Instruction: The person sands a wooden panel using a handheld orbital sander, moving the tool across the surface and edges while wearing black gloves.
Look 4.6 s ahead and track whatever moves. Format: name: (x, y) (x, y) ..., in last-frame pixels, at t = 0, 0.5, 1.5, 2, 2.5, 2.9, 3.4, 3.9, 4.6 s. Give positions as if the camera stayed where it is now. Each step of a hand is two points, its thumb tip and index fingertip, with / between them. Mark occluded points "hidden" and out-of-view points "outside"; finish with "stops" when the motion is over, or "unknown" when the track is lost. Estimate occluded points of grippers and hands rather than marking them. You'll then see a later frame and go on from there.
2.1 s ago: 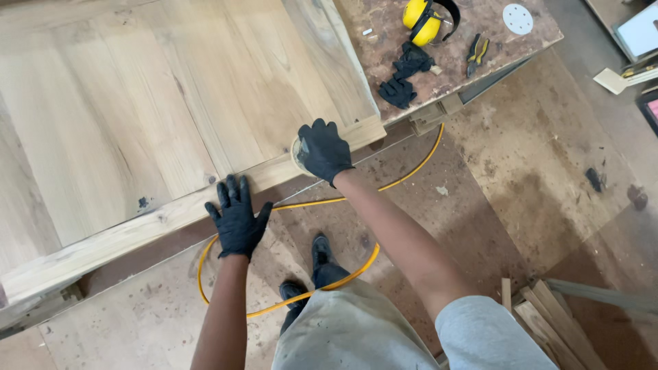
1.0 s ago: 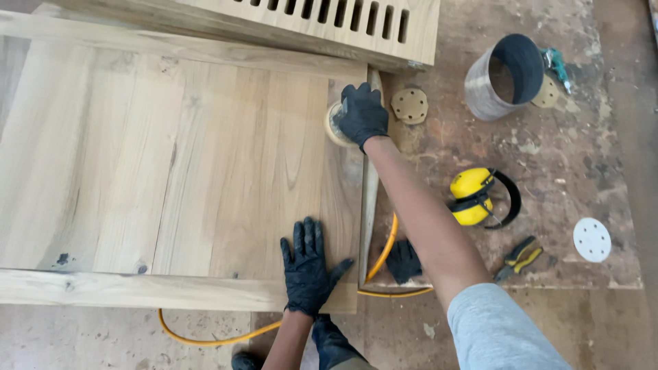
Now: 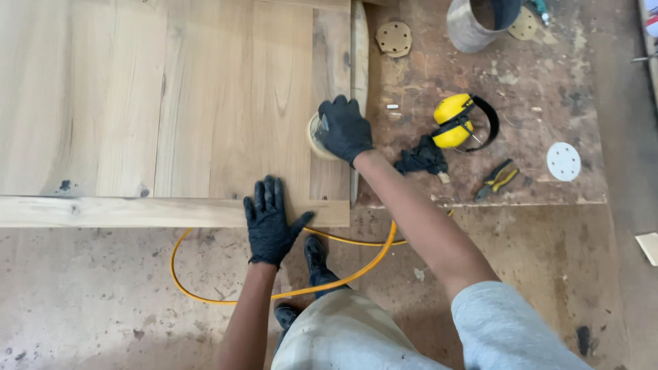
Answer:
handheld orbital sander: (329, 134) (303, 217) (180, 277) (114, 155) (69, 223) outside outside outside outside
light wooden panel: (144, 92) (144, 92) (144, 92) (144, 92) (164, 101) (158, 95) (187, 92) (180, 88) (191, 90)
orange air hose: (344, 281) (317, 337) outside (75, 343) outside outside outside outside outside
left hand: (314, 217)/(282, 182) (305, 281)/(271, 254) (215, 363)/(205, 364) (19, 304)/(29, 299) outside outside outside/(6, 208) outside outside/(31, 183)
right hand: (319, 132)/(324, 118) (296, 230)/(298, 208) (204, 271)/(198, 267) (124, 150)/(132, 142) (72, 215)/(89, 214) outside outside outside outside

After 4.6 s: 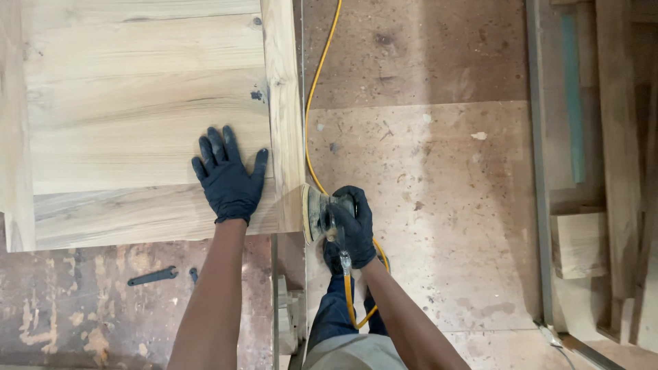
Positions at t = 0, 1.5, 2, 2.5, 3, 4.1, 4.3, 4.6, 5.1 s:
handheld orbital sander: (325, 214) (329, 205) (325, 162) (320, 101) (311, 16) (314, 27) (317, 58) (320, 106) (325, 195)
orange air hose: (356, 325) (359, 298) (359, 257) (366, 187) (371, 115) (374, 131) (375, 159) (375, 199) (374, 264)
left hand: (263, 153)/(229, 130) (272, 132)/(241, 105) (280, 95)/(251, 65) (277, 47)/(246, 19) (264, 8)/outside (259, 12)/outside (267, 42)/(243, 20) (269, 85)/(247, 64) (276, 149)/(253, 127)
right hand: (335, 206)/(341, 197) (339, 197)/(344, 191) (337, 153)/(341, 148) (329, 92)/(334, 91) (322, 7)/(328, 11) (326, 18)/(331, 19) (329, 48)/(334, 52) (332, 99)/(336, 99) (337, 189)/(342, 186)

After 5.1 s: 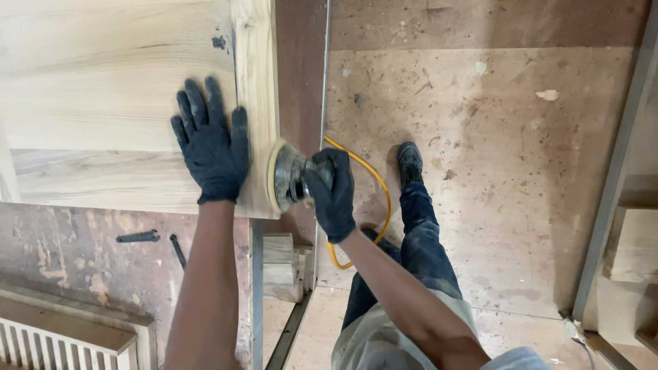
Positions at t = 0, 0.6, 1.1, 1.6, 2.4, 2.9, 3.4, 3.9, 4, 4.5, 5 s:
handheld orbital sander: (293, 177) (290, 126) outside outside outside outside outside outside outside outside outside
orange air hose: (341, 267) (346, 226) (357, 127) (362, 98) (354, 89) outside outside outside outside outside outside
left hand: (240, 112)/(211, 82) (242, 67)/(215, 34) outside outside outside outside outside outside outside outside outside
right hand: (308, 170)/(318, 166) (305, 118)/(316, 116) outside outside outside outside outside outside outside outside outside

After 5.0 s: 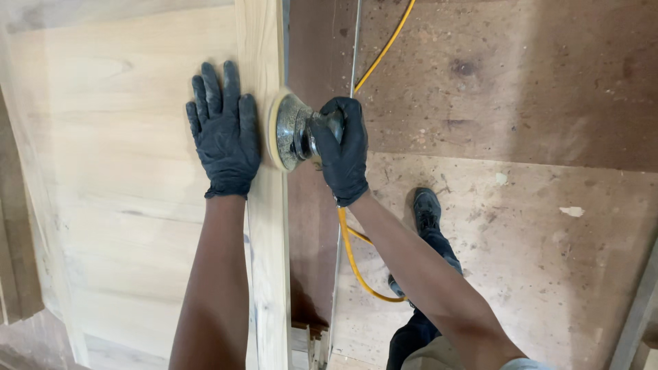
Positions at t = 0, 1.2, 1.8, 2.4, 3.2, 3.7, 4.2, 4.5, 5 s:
handheld orbital sander: (298, 131) (299, 144) (294, 24) outside (297, 85) (300, 194) (298, 200) (294, 131) (299, 40)
orange air hose: (370, 290) (371, 303) (369, 199) (367, 147) (376, 240) (368, 333) (362, 334) (359, 282) (372, 204)
left hand: (248, 97)/(228, 64) (243, 137)/(232, 105) (230, 16)/outside outside (246, 30)/outside (241, 158)/(230, 127) (245, 156)/(234, 123) (234, 95)/(225, 61) (230, 20)/outside
right hand: (318, 119)/(325, 119) (322, 134)/(328, 132) (321, 6)/(328, 11) outside (321, 74)/(329, 75) (320, 187)/(328, 182) (318, 193)/(325, 189) (317, 119)/(323, 118) (323, 22)/(330, 24)

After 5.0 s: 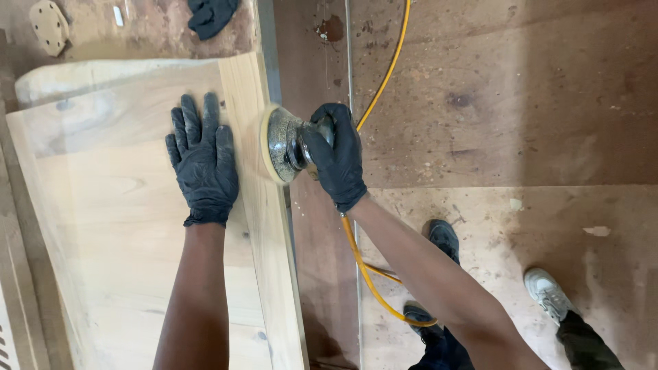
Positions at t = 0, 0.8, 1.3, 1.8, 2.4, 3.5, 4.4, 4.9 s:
handheld orbital sander: (290, 144) (288, 122) (283, 83) (295, 165) (306, 254) (312, 313) outside outside
orange air hose: (378, 297) (386, 283) (377, 272) (389, 307) outside outside outside outside
left hand: (224, 131)/(212, 99) (230, 125)/(216, 94) (243, 136)/(232, 105) (235, 133)/(220, 102) (250, 243)/(231, 215) (256, 275)/(241, 248) (270, 353)/(260, 323) outside
right hand: (310, 127)/(317, 124) (307, 103)/(316, 104) (337, 85)/(343, 77) (313, 145)/(320, 142) (324, 246)/(330, 235) (332, 304)/(337, 295) outside/(340, 366) outside

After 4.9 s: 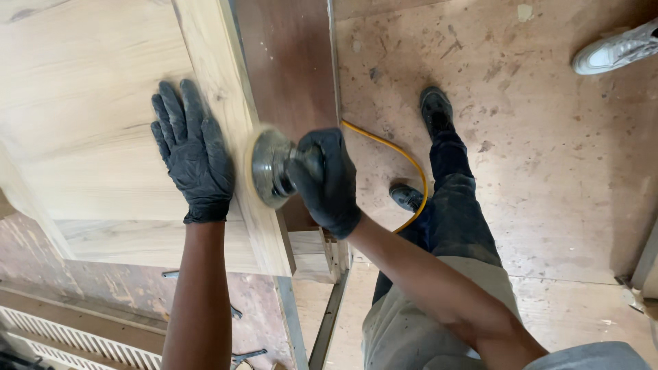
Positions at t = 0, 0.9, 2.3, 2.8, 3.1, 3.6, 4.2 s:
handheld orbital sander: (280, 166) outside (267, 121) (296, 244) (298, 234) (299, 275) (302, 255)
orange air hose: (409, 220) (359, 125) (363, 238) (399, 297) (364, 312) (389, 308) (390, 292)
left hand: (210, 121)/(188, 81) outside (221, 156)/(196, 123) (232, 179)/(213, 149) (229, 175)/(212, 145) (224, 172)/(207, 142) (219, 158)/(200, 126)
right hand: (297, 158)/(306, 160) outside (287, 103)/(294, 92) (311, 239)/(320, 228) (310, 228)/(318, 220) (311, 266)/(319, 256) (319, 253)/(329, 247)

